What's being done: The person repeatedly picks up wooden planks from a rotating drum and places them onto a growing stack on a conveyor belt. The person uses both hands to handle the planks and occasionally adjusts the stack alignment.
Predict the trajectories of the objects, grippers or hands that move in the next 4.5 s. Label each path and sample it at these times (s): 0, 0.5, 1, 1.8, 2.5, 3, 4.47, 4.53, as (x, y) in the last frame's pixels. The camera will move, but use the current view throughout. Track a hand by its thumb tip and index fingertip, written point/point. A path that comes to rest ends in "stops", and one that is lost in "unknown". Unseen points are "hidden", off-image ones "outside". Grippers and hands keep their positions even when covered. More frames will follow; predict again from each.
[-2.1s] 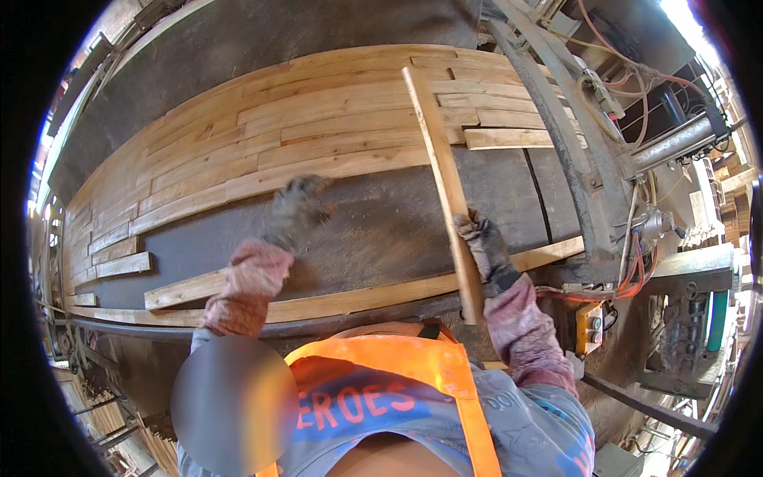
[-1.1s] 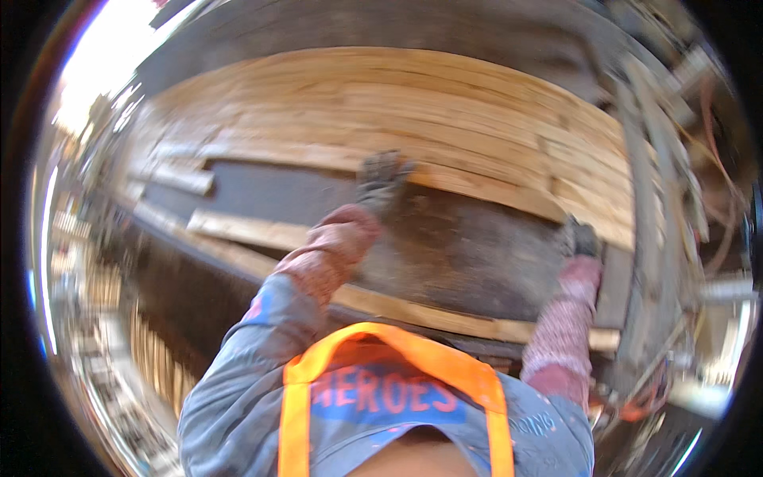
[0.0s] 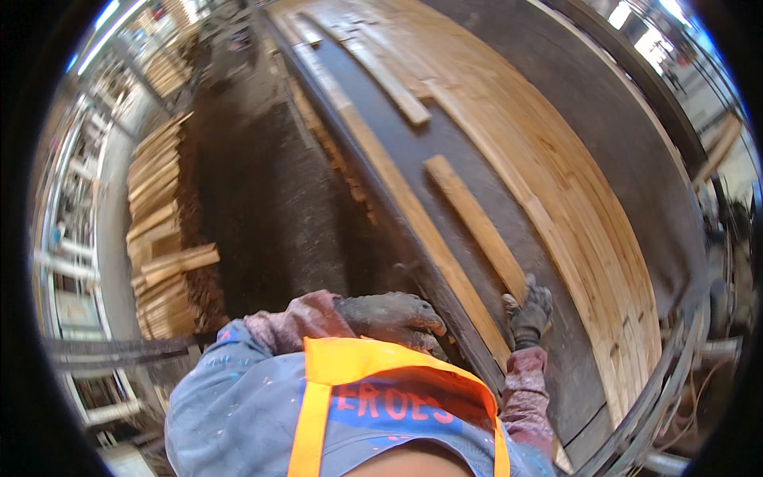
bundle of tan wooden planks: (179, 262) (179, 262) (179, 262) (179, 266) (246, 199) (238, 209) (305, 99) (339, 102)
pale wooden planks: hidden hidden hidden (132, 230) (137, 222) (140, 222) (193, 184) (194, 174)
left hand: (433, 347)/(441, 333) (375, 289)/(383, 279) (264, 277)/(267, 283) (152, 220)/(147, 228) (167, 206)/(156, 224) (169, 202)/(156, 219) (191, 212)/(180, 201) (198, 207)/(188, 191)
right hand: (510, 300)/(529, 284) (533, 215)/(547, 204) (230, 172)/(241, 162) (211, 260)/(208, 245) (263, 236)/(268, 227) (245, 236)/(258, 226) (313, 193)/(329, 149) (366, 190)/(393, 146)

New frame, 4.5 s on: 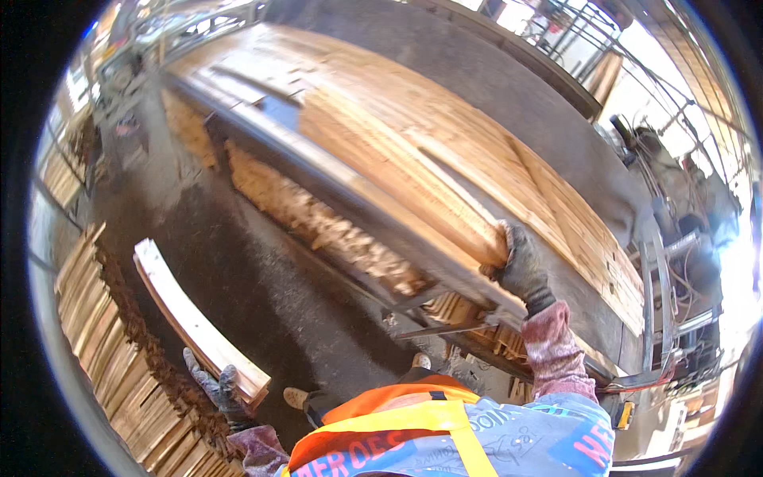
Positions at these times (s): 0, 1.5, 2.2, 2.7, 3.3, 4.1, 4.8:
bundle of tan wooden planks: (403, 179) (557, 206) stops
pale wooden planks: (194, 324) (533, 247) (481, 246) (472, 190) (469, 167) (558, 226) (530, 222)
knotty wooden plank: hidden (499, 238) (481, 235) (506, 250) (549, 292) (543, 287) (543, 287)
whitish wooden plank: hidden hidden hidden hidden hidden (642, 288) (620, 327)
left hand: (228, 369)/(188, 349) (561, 284)/(540, 265) (541, 298)/(501, 275) (518, 234)/(495, 209) (505, 215)/(483, 190) (592, 280)/(584, 265) (568, 264)/(561, 258)
right hand: (482, 268)/(502, 221) (563, 262)/(558, 240) (552, 275)/(551, 250) (560, 274)/(563, 250) (582, 293)/(589, 280) (619, 307)/(615, 299) (611, 331)/(606, 338)

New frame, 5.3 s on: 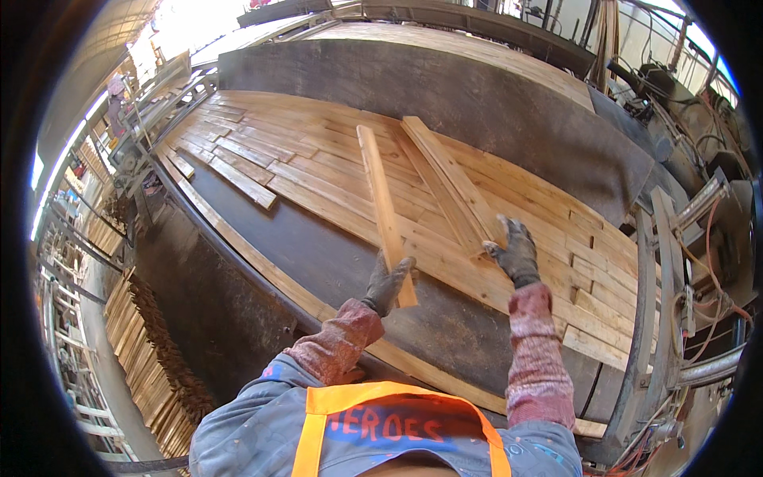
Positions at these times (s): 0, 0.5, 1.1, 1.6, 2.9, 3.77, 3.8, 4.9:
bundle of tan wooden planks: (453, 182) (454, 163) (386, 213) (378, 268) (240, 176) (331, 231) (328, 224) (526, 321)
pale wooden planks: (385, 215) (383, 175) (397, 174) stops
smooth pale wooden plank: hidden hidden hidden hidden (174, 189) (214, 172) (212, 172) (239, 178)
left hand: (409, 262)/(399, 249) (389, 206)/(376, 192) (332, 246)/(328, 227) (289, 250)/(280, 234) (192, 217)/(182, 209) (236, 188)/(219, 183) (233, 189)/(216, 185) (328, 230)/(314, 210)
right hand: (487, 246)/(504, 217) (473, 210)/(485, 188) (418, 300)/(413, 283) (432, 333)/(431, 283) (251, 200)/(253, 176) (361, 299)/(377, 270) (358, 296)/(370, 274) (472, 318)/(473, 318)

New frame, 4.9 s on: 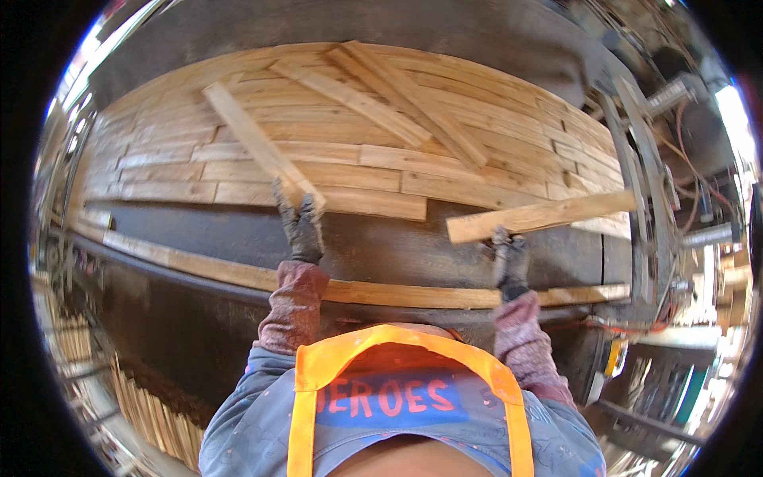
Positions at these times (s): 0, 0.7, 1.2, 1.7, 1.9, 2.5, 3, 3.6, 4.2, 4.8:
bundle of tan wooden planks: (539, 216) (504, 223) (497, 225) stops
light tan wooden plank: (262, 145) (257, 108) (249, 130) (249, 130) (249, 130) (249, 130) (249, 130) (251, 132) (253, 133) (238, 137)
reddish-brown wooden plank: (420, 101) (420, 101) (420, 101) (420, 101) (420, 101) (443, 110) (467, 151) (259, 140) (232, 124) (219, 133)
tan wooden plank: hidden (400, 97) (400, 97) (400, 97) (400, 97) (400, 97) (400, 97) (418, 107) (452, 113) (616, 246)
left hand: (309, 199)/(279, 182) (287, 156)/(270, 141) (368, 165)/(358, 132) (502, 235)/(520, 225) (499, 241)/(515, 226) (476, 220)/(471, 204) (491, 218)/(482, 196) (269, 159)/(268, 151) (263, 152)/(227, 146) (252, 139)/(232, 124)
right hand: (497, 230)/(496, 229) (506, 199)/(499, 199) (597, 235)/(594, 247) (584, 235)/(587, 238) (587, 204)/(583, 213) (499, 145)/(484, 141) (512, 259)/(498, 239) (468, 171)/(474, 138) (499, 166)/(488, 160) (603, 246)/(601, 246)

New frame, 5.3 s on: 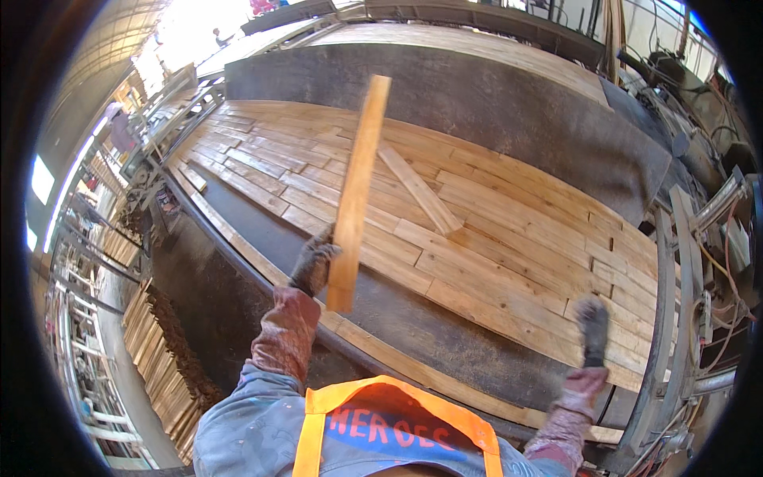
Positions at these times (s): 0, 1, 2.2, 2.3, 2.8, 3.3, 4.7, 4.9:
pale wooden planks: (417, 187) (417, 187) (417, 187) (417, 187) (417, 187) (417, 187) (471, 366) (471, 372)
light tan wooden plank: (355, 193) (258, 226) (221, 207) (222, 208) (222, 210) stops
reddish-brown wooden plank: (359, 191) (299, 217) (290, 243) (294, 254) (292, 260) (282, 262) (329, 288) (329, 286)
left hand: (339, 249)/(345, 224) (273, 230)/(279, 230) (249, 214)/(246, 199) (248, 214)/(247, 205) (247, 215)/(246, 209) (244, 216)/(242, 211) (289, 265)/(296, 247) (289, 264)/(295, 245)
right hand: (590, 307)/(582, 306) (305, 214)/(299, 211) (315, 284)/(324, 253) (317, 289)/(324, 256) (313, 291)/(315, 258) (300, 292)/(305, 263) (546, 421)/(558, 391) (555, 422)/(563, 393)

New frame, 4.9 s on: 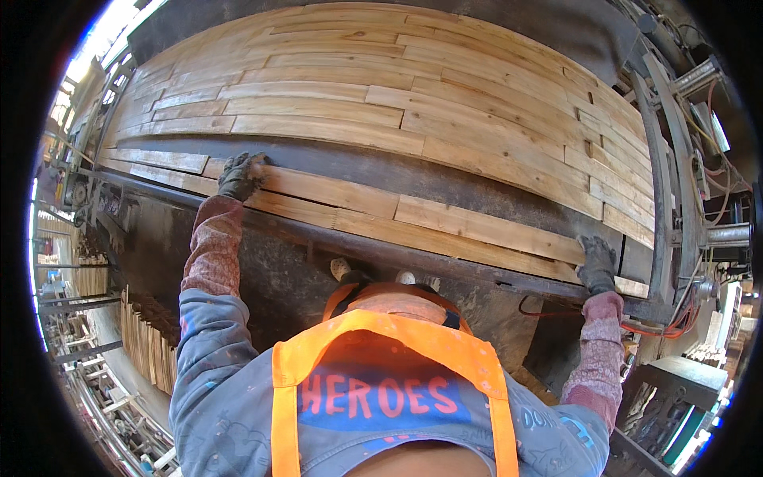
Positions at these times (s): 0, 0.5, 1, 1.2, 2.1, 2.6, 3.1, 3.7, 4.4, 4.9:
pale wooden planks: (491, 230) (518, 235) (489, 235) hidden hidden hidden hidden hidden hidden hidden
left hand: (259, 177)/(259, 154) (413, 209)/(420, 180) (424, 207)/(430, 180) (372, 198)/(361, 172) (220, 382)/(221, 391) (219, 389)/(224, 404) (184, 353)/(179, 361) (183, 350)/(181, 363) (228, 396)/(228, 408) (228, 426)/(228, 420)
right hand: (581, 270)/(581, 239) (544, 249)/(546, 224) (559, 233)/(557, 215) (543, 193)/(550, 170) (217, 275)/(216, 263) (221, 266)/(224, 259) (227, 273)/(235, 259) (238, 267)/(244, 255) (235, 261)/(239, 253) (233, 272)/(236, 266)

